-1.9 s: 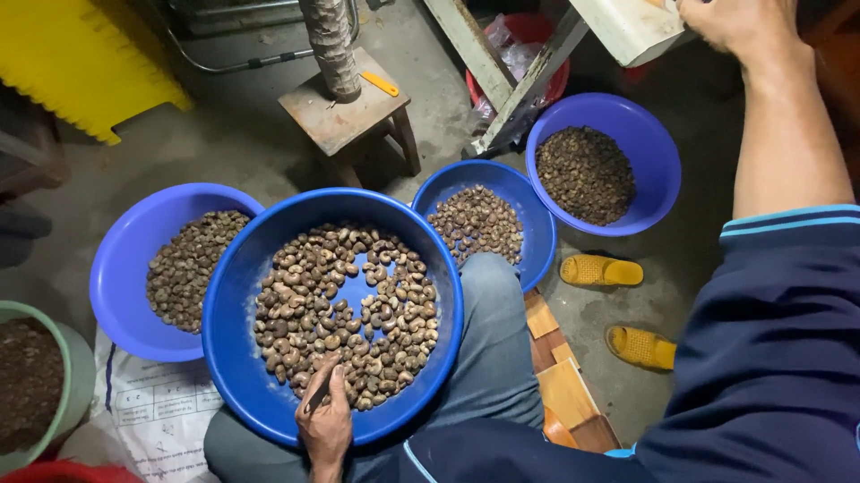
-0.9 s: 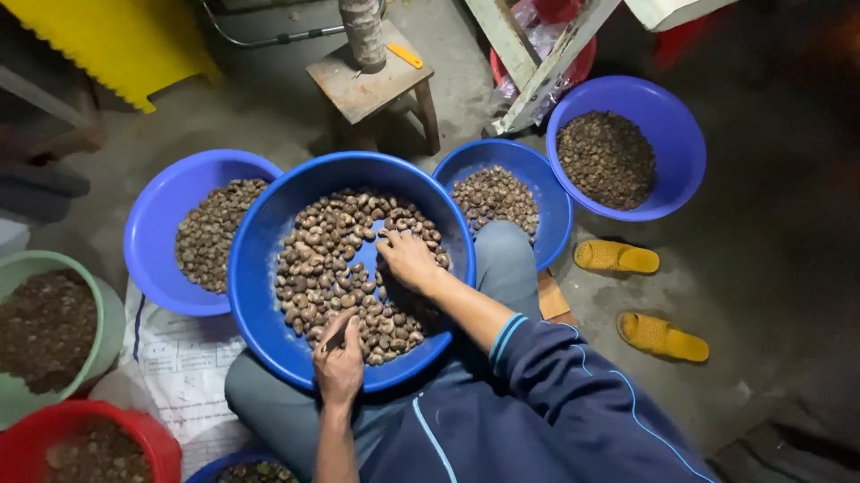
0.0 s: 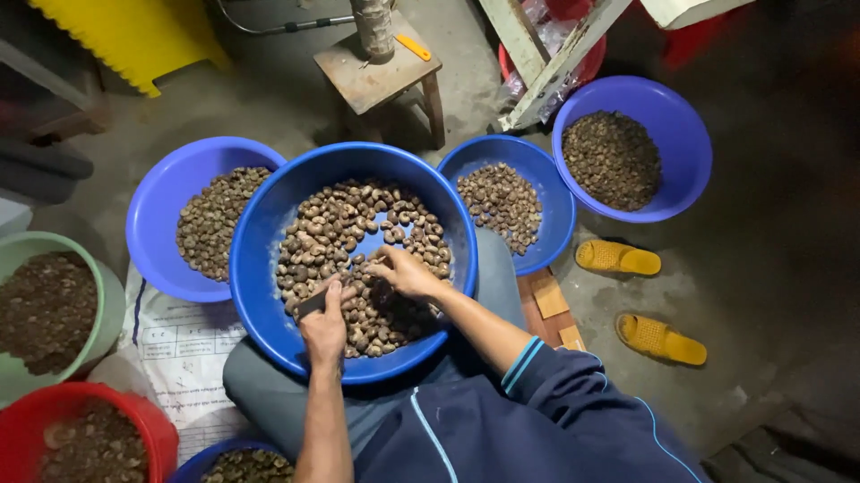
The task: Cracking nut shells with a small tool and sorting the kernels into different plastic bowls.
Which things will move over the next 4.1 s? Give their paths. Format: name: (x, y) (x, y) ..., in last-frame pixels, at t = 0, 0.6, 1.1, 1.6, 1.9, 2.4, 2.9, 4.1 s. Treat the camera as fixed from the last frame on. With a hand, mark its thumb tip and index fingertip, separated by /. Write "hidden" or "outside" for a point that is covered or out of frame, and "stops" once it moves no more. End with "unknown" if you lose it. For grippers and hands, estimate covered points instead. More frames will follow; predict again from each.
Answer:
small dark peeling knife: (314, 303) (326, 292) (328, 296) (326, 295) (323, 294) (323, 295) (322, 298) (288, 288)
cashew nut: (371, 266) (362, 271) (362, 272) (362, 269) (359, 269) (362, 267) (500, 195) hidden
left hand: (336, 286)/(340, 278) (348, 274)/(353, 269) (350, 276)/(356, 268) (350, 276)/(354, 268) (348, 279)/(354, 271) (340, 283)/(343, 274) (342, 280)/(347, 273) (306, 266)/(307, 259)
right hand: (372, 271)/(374, 260) (363, 280)/(364, 269) (367, 275)/(368, 268) (372, 272)/(365, 259) (371, 269)/(369, 261) (372, 270)/(372, 258) (497, 201)/(508, 183) (335, 264)/(311, 250)

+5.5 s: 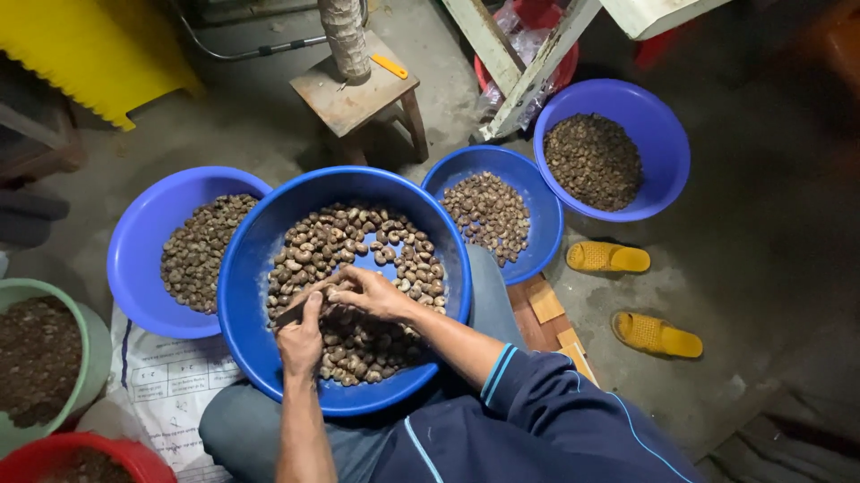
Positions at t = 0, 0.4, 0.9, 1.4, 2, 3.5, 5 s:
small dark peeling knife: (294, 313) (296, 314) (292, 315) (290, 315) (279, 312) (269, 321) (282, 318)
cashew nut: (329, 290) (331, 292) (328, 290) (333, 286) (419, 233) hidden hidden
left hand: (323, 293)/(323, 288) (324, 294)/(325, 290) (315, 295)/(321, 285) (316, 298)/(320, 288) (294, 296)/(299, 287) (285, 296)/(290, 289) (309, 296)/(314, 287)
right hand: (336, 297)/(331, 280) (336, 299)/(333, 281) (332, 298)/(332, 287) (334, 294)/(332, 276) (417, 239)/(424, 219) (330, 326)/(329, 314) (329, 296)/(326, 276)

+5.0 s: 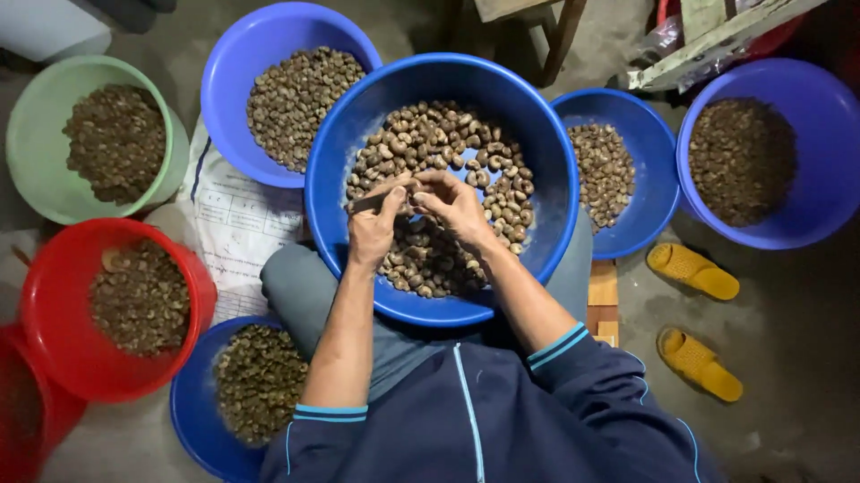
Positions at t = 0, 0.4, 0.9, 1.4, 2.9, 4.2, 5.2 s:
small dark peeling knife: (370, 203) (371, 203) (377, 203) (381, 201) (371, 201) (348, 196) (363, 200)
cashew nut: (411, 192) (413, 191) (417, 193) (415, 197) (413, 190) (617, 165) hidden
left hand: (403, 190)/(410, 183) (407, 190)/(414, 178) (411, 191)/(415, 187) (404, 195)/(406, 189) (400, 188)/(406, 180) (370, 178)/(376, 170) (387, 184)/(393, 176)
right hand: (417, 197)/(419, 175) (422, 189)/(417, 177) (421, 197)/(421, 175) (421, 202)/(417, 181) (417, 193)/(415, 176) (615, 172)/(629, 156) (423, 190)/(422, 181)

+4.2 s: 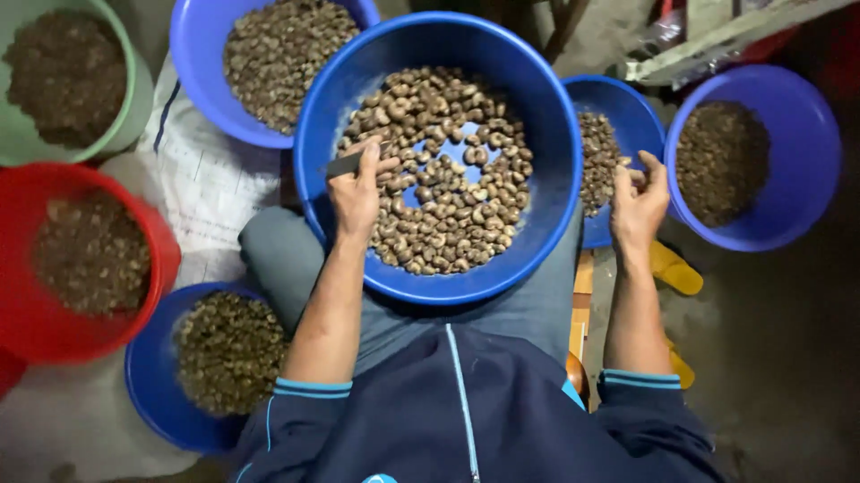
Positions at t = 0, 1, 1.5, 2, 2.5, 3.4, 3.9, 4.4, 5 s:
small dark peeling knife: (347, 164) (363, 169) (372, 174) (371, 173) (383, 178) (383, 179) (382, 179) (377, 176) (352, 177)
cashew nut: hidden (413, 161) (418, 167) (414, 167) (424, 174) (426, 175) (423, 173) (423, 168) (516, 156)
left hand: (373, 146)/(378, 138) (391, 154)/(397, 147) (409, 163)/(415, 156) (408, 166)/(416, 162) (422, 172)/(427, 166) (421, 173)/(426, 168) (420, 172)/(425, 166) (413, 168)/(418, 160) (383, 163)/(386, 157)
right hand: (620, 168)/(636, 153) (426, 165)/(425, 156) (424, 173)/(424, 148) (417, 177)/(428, 160) (418, 181)/(433, 165) (419, 181)/(435, 169) (419, 181)/(430, 172) (424, 174)/(419, 169) (520, 158)/(524, 147)

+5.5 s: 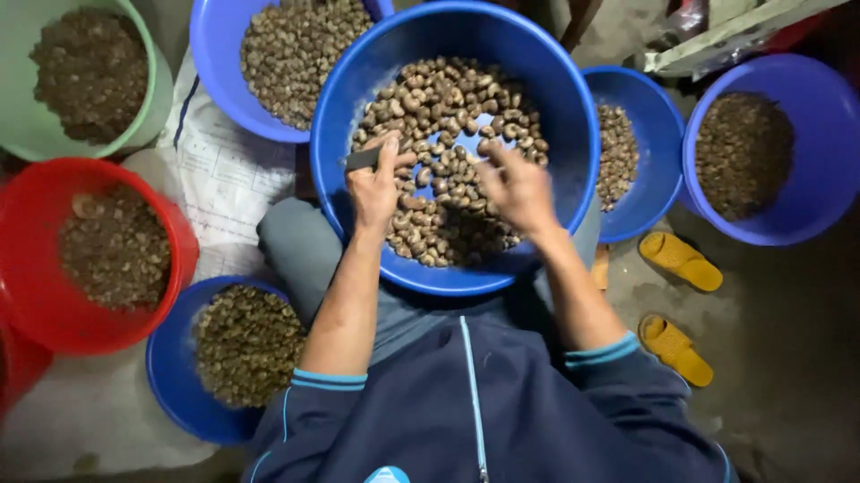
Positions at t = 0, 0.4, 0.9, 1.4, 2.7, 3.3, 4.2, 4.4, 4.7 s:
small dark peeling knife: (365, 158) (367, 166) (369, 165) (390, 172) (387, 168) (384, 171) (386, 173) (383, 172) (379, 169)
left hand: (393, 137)/(397, 131) (399, 146)/(400, 141) (398, 152)/(402, 144) (428, 163)/(429, 158) (418, 161)/(424, 157) (418, 160)/(424, 151) (421, 162)/(427, 155) (414, 161)/(420, 153) (410, 159)/(417, 152)
right hand: (484, 171)/(480, 149) (420, 191)/(416, 187) (424, 183)/(432, 166) (429, 168)/(431, 147) (433, 170)/(431, 148) (443, 160)/(432, 144) (430, 172)/(433, 148) (431, 168)/(432, 146) (439, 161)/(434, 143)

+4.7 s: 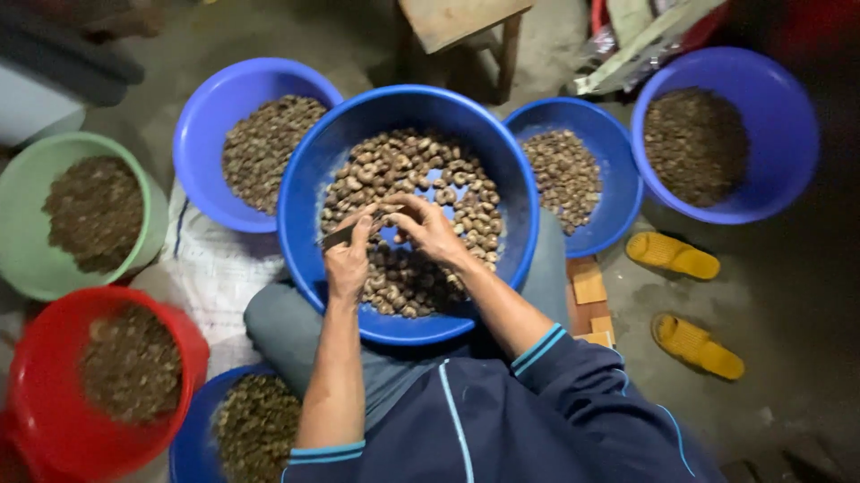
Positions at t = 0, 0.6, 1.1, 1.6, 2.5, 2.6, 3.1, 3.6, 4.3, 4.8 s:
cashew nut: (382, 215) (385, 215) (419, 195) (579, 163) hidden hidden hidden hidden hidden hidden
right hand: (394, 216)/(387, 201) (392, 221)/(388, 205) (420, 206)/(421, 190) (576, 167)/(586, 155) (396, 253)/(392, 250) (394, 252)/(391, 248) (397, 256)/(399, 252) (394, 224)/(393, 214) stops

